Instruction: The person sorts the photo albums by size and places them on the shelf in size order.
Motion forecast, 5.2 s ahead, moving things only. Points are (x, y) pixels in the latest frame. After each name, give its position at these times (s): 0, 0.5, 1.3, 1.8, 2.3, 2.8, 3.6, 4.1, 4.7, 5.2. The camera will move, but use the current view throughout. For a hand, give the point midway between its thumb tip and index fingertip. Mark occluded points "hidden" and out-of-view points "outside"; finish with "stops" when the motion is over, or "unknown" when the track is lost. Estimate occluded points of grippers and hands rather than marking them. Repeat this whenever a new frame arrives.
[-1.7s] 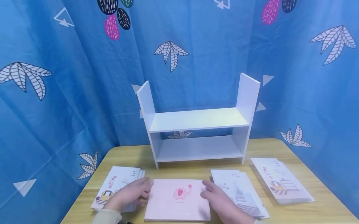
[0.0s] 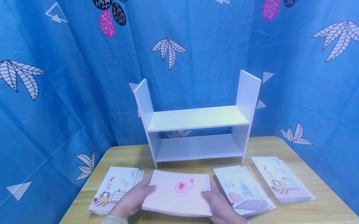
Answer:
stack of large pink elephant albums: (178, 193) (179, 184) (185, 161) (192, 141) (198, 129) (198, 121) (198, 111) (198, 110) (198, 112) (197, 114)
left hand: (152, 180) (152, 171) (156, 148) (160, 131) (168, 124) (169, 118) (175, 110) (174, 110) (172, 109) (170, 109)
right hand: (201, 188) (201, 179) (209, 153) (217, 133) (221, 124) (222, 114) (219, 106) (216, 106) (217, 106) (221, 105)

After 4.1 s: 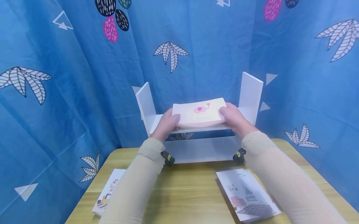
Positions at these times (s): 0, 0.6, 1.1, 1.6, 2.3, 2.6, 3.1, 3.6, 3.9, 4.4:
left hand: (176, 112) (174, 112) (172, 112) (169, 111) (166, 110) (166, 114) (168, 135) (188, 154) (197, 164) (212, 183)
right hand: (218, 108) (220, 108) (224, 107) (224, 105) (227, 104) (228, 110) (236, 133) (239, 156) (243, 160) (242, 164)

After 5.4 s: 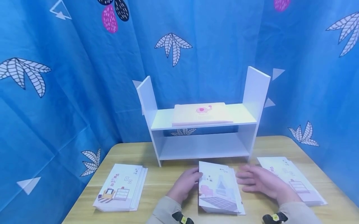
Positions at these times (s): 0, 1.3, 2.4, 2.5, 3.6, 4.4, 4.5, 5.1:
stack of small white albums with tower drawing: (219, 187) (216, 183) (200, 163) (198, 160) (180, 146) (176, 145) stops
left hand: (201, 172) (202, 171) (185, 157) (183, 156) (165, 155) (160, 156) (157, 155) (156, 154)
right hand: (241, 168) (225, 176) (209, 157) (207, 155) (191, 142) (186, 139) (185, 139) (188, 140)

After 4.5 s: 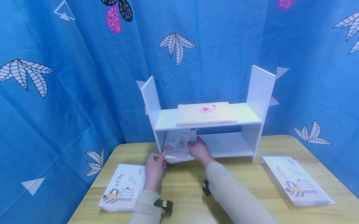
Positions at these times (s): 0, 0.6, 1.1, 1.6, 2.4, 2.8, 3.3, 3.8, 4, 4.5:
stack of small white albums with yellow truck drawing: (123, 187) (123, 187) (123, 187) (123, 187) (123, 187) (123, 187) (123, 187) (127, 190) (128, 190) (134, 193)
left hand: (161, 155) (160, 154) (159, 154) (159, 154) (156, 154) (153, 154) (116, 157) (113, 173) (116, 176) (123, 180)
right hand: (189, 139) (192, 140) (191, 145) (189, 147) (184, 150) (174, 167) (161, 179) (155, 182) (153, 184) (154, 186)

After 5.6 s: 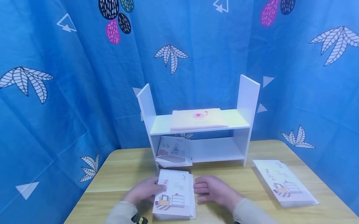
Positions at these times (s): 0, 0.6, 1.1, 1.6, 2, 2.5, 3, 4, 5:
stack of small white albums with yellow truck drawing: (174, 194) (194, 193) (199, 191) (201, 183) (204, 181) (209, 163) (206, 146) (201, 148) (202, 148)
left hand: (163, 185) (182, 183) (187, 183) (186, 177) (189, 176) (193, 162) (192, 142) (190, 148) (191, 153)
right hand: (194, 182) (212, 181) (212, 181) (207, 178) (209, 175) (217, 158) (217, 139) (208, 144) (213, 153)

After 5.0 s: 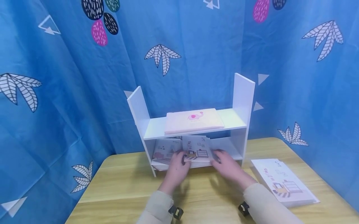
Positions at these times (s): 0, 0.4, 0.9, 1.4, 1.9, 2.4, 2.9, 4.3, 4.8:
stack of small white albums with yellow truck drawing: (283, 182) (283, 182) (283, 182) (273, 186) (249, 196) (232, 195) (224, 196) (221, 191) (218, 187)
left hand: (187, 156) (191, 161) (195, 168) (209, 176) (226, 188) (212, 183) (206, 187) (205, 183) (202, 179)
right hand: (210, 155) (239, 156) (286, 154) (277, 177) (256, 182) (237, 185) (233, 183) (228, 172) (224, 167)

